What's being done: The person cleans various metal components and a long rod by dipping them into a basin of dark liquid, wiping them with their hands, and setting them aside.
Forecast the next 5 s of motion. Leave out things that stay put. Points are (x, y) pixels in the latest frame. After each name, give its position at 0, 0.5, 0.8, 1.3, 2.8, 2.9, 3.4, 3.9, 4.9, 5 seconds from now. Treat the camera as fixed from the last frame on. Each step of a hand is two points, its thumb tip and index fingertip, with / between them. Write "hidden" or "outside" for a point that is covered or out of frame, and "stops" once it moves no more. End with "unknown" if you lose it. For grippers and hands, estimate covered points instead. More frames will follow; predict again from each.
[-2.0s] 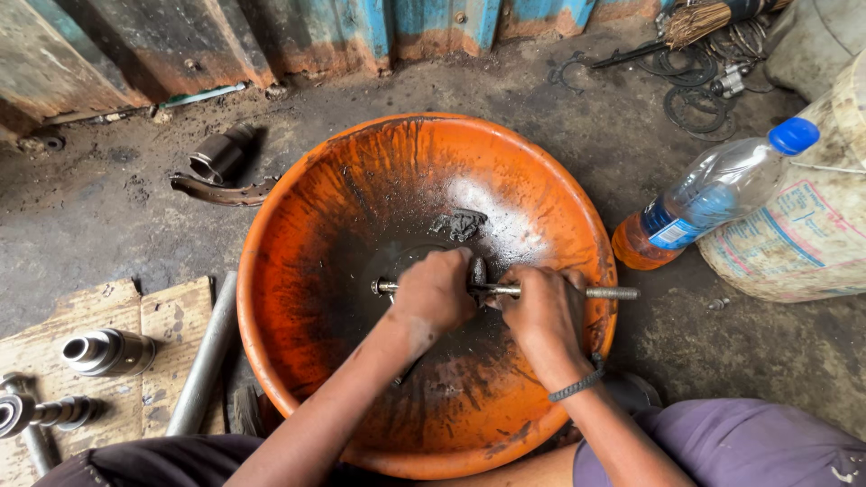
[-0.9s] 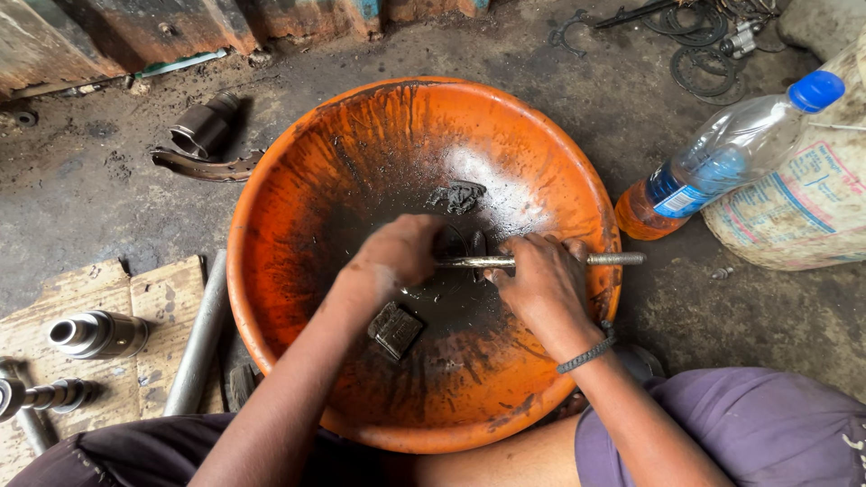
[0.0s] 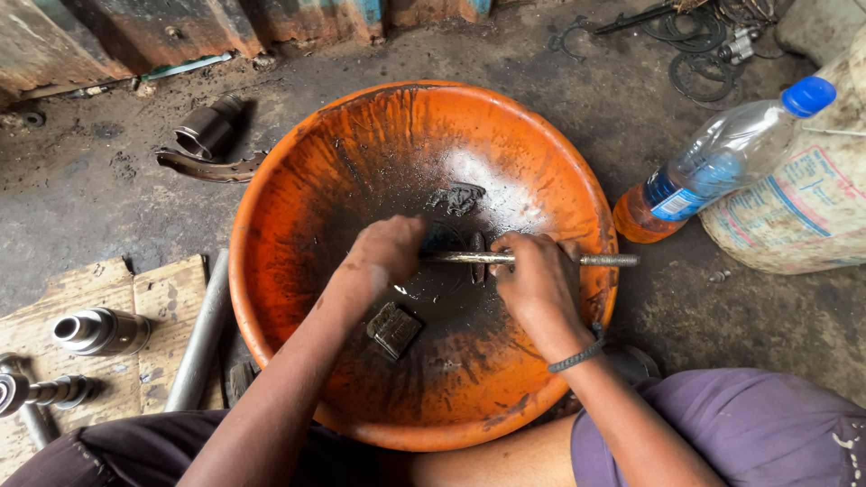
left hand: (400, 246)/(415, 235) (391, 236)/(400, 231) (440, 246)/(457, 219) (442, 245)/(452, 225) (375, 210)/(380, 198) (378, 209)/(386, 199) (393, 235)/(384, 225) (395, 226)/(391, 222) (432, 248)/(432, 235) (397, 228)/(396, 225)
right hand: (501, 270)/(496, 246) (489, 263)/(493, 258) (500, 259)/(497, 242) (516, 266)/(506, 251) (499, 267)/(493, 264) (502, 268)/(490, 265) (496, 272)/(486, 269) (507, 258)/(500, 240) (499, 260)/(502, 254) (504, 263)/(503, 259)

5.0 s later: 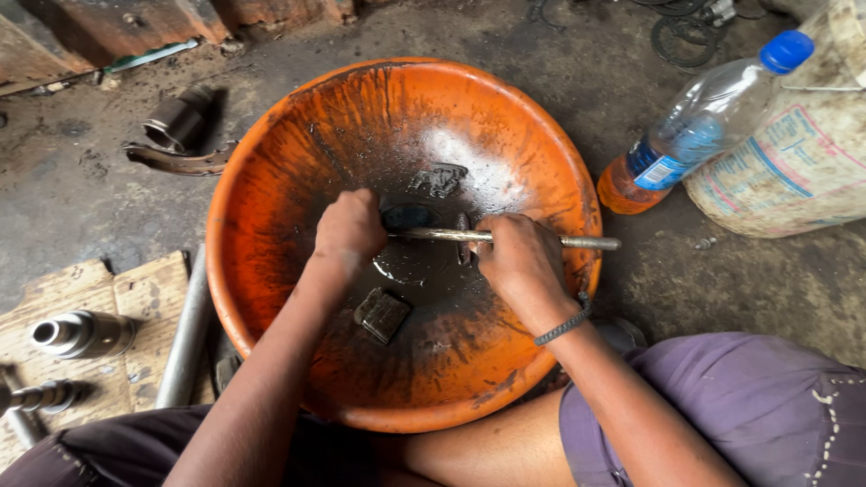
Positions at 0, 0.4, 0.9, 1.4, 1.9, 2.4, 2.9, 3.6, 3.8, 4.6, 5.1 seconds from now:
long steel axle bolt: (487, 237) (484, 237) (486, 239) (486, 239) (485, 239) (485, 240) (481, 237) (480, 233) (478, 205) (502, 161) (548, 182)
small dark piece of sandpaper: hidden (426, 215) (428, 219) (425, 218) (397, 214) hidden hidden hidden (335, 164) (302, 143) (344, 181)
left hand: (372, 217)/(372, 213) (418, 236)/(424, 224) (417, 230)/(434, 217) (412, 228)/(426, 223) (392, 223)/(401, 218) (371, 219)/(368, 216) (359, 214)/(361, 212) (359, 215)/(356, 208) (345, 184)/(334, 166) (293, 140)/(291, 136) (355, 190)/(339, 185)
right hand: (481, 245)/(479, 241) (472, 240)/(478, 239) (482, 236)/(474, 229) (481, 240)/(474, 230) (487, 245)/(480, 239) (478, 244)/(478, 236) (471, 241)/(471, 236) (466, 234)/(471, 225) (472, 210)/(479, 196) (494, 168)/(485, 168) (613, 133)/(624, 126)

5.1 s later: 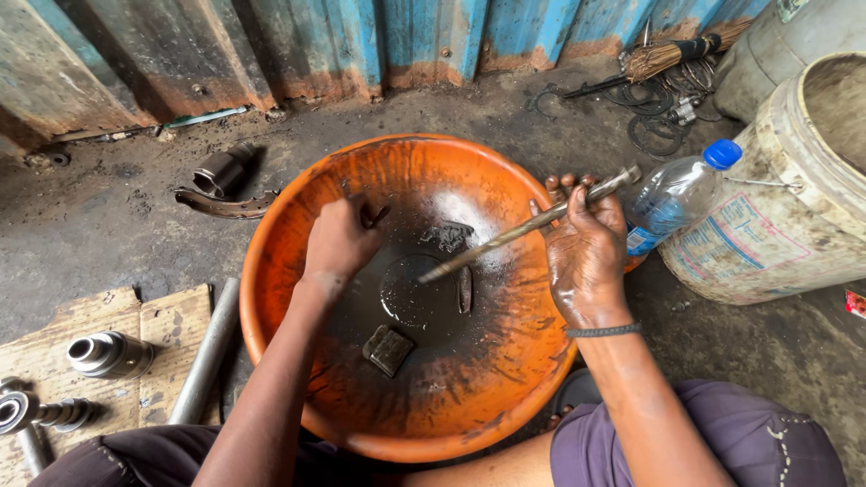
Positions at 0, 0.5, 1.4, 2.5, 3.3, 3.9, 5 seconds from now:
long steel axle bolt: (530, 225) (497, 242) (491, 243) (481, 242) (488, 247) (485, 241) (489, 237)
small dark piece of sandpaper: (372, 216) (396, 266) (444, 253) (481, 234) (426, 249) (421, 251) (406, 263)
left hand: (381, 224)/(367, 220) (384, 264)/(378, 257) (434, 258)/(436, 253) (464, 267)/(480, 243) (412, 259)/(420, 248) (409, 253)/(414, 246) (400, 257)/(403, 247)
right hand: (576, 193)/(583, 189) (562, 223)/(569, 211) (517, 233)/(531, 231) (511, 230)/(528, 225) (518, 237)/(525, 234) (512, 234)/(523, 225) (505, 235)/(523, 220)

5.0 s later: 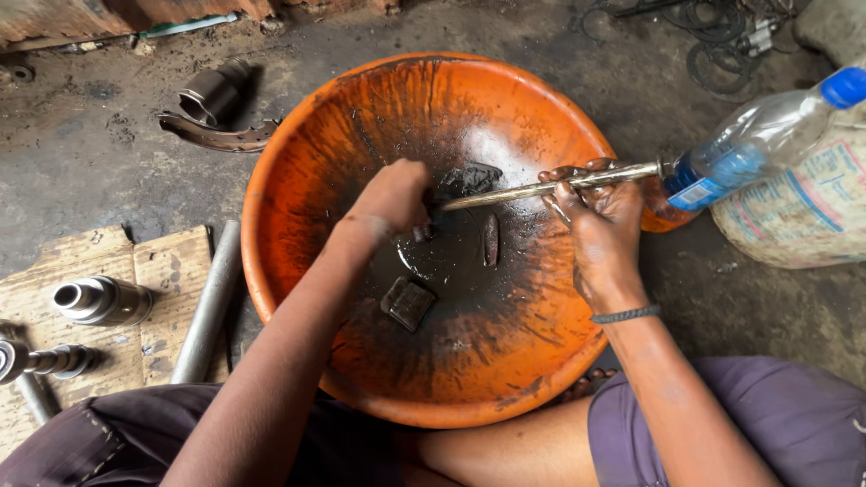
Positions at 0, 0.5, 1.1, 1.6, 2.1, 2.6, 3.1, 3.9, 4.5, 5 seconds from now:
long steel axle bolt: (536, 189) (533, 186) (528, 187) (526, 191) (530, 191) (537, 190) (537, 188) (527, 195) (525, 201) (530, 208)
small dark piece of sandpaper: (428, 216) (424, 218) (426, 207) (424, 214) (388, 221) (380, 210) (456, 196) (438, 206) (465, 212) (454, 215)
left hand: (421, 210)/(425, 197) (418, 213)/(420, 201) (415, 205)/(417, 193) (416, 205)/(417, 200) (377, 229)/(363, 198) (393, 228)/(394, 209) (447, 223)/(465, 186) (443, 225)/(455, 202) (460, 224)/(473, 208) (438, 242)/(468, 209)
right hand: (556, 188)/(582, 169) (568, 170)/(569, 163) (568, 173)/(566, 162) (579, 170)/(572, 154) (575, 169)/(581, 136) (566, 187)/(571, 169) (552, 189)/(560, 178) (542, 193)/(553, 184) (547, 197)/(560, 185) (546, 205)/(563, 197)

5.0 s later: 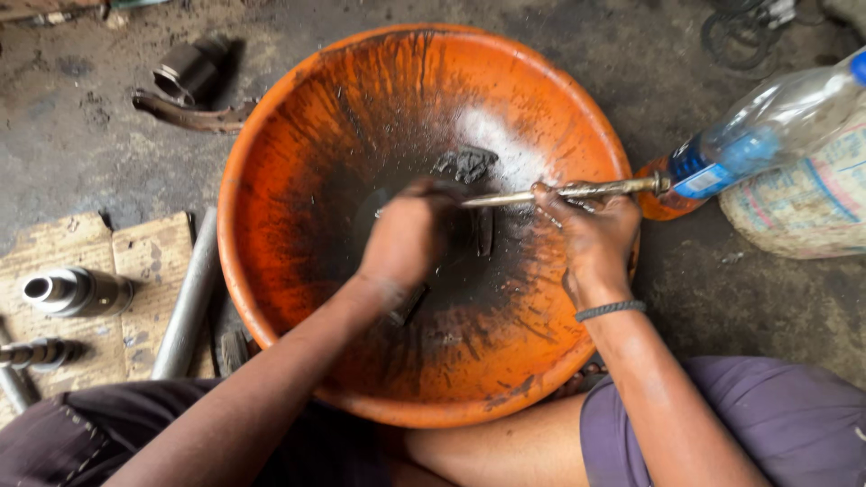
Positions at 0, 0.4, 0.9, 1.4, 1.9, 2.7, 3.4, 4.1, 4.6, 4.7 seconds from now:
small dark piece of sandpaper: (447, 203) (426, 206) (407, 208) (410, 208) (427, 207) (425, 213) (453, 197) (367, 198) (388, 214) (382, 190)
left hand: (429, 231)/(461, 197) (431, 222)/(434, 204) (404, 211)/(410, 200) (403, 214)/(405, 200) (411, 222)/(410, 199) (412, 224)/(413, 196) (446, 228)/(455, 202) (356, 203)/(354, 192) (370, 219)/(367, 206) (376, 199)/(374, 185)
right hand: (541, 195)/(560, 186) (536, 190)/(554, 176) (534, 191)/(556, 176) (531, 192)/(542, 181) (532, 194)/(551, 180) (555, 181)/(571, 159) (565, 169)/(563, 167) (567, 174)/(569, 169) (562, 191)/(569, 171) (557, 186)/(564, 174)

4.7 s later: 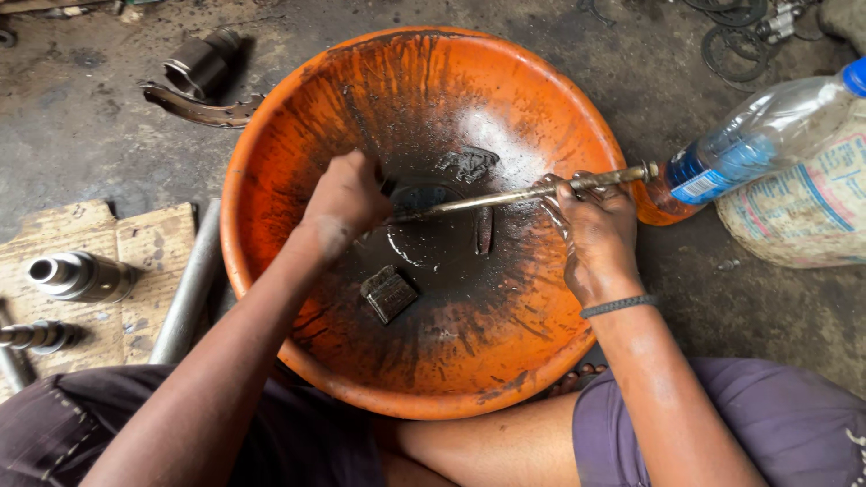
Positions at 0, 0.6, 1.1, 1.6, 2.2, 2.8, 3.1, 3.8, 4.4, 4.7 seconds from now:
small dark piece of sandpaper: (387, 187) (426, 209) (432, 209) (437, 211) (443, 203) (466, 200) (425, 212) (474, 195) (475, 196) (384, 192)
left hand: (380, 196)/(379, 182) (407, 217)/(414, 216) (407, 217)/(414, 216) (405, 215)/(415, 217) (413, 216)/(424, 216) (444, 214)/(457, 212) (406, 219)/(413, 213) (457, 212)/(477, 195) (460, 206)/(477, 200) (379, 187)/(375, 177)
right hand: (559, 187)/(567, 176) (563, 193)/(570, 185) (562, 191)/(568, 183) (557, 187)/(567, 180) (563, 191)/(573, 182) (562, 180)/(565, 176) (564, 183)/(563, 164) (567, 166)/(554, 159) (566, 171)/(554, 163) (572, 172)/(566, 161)

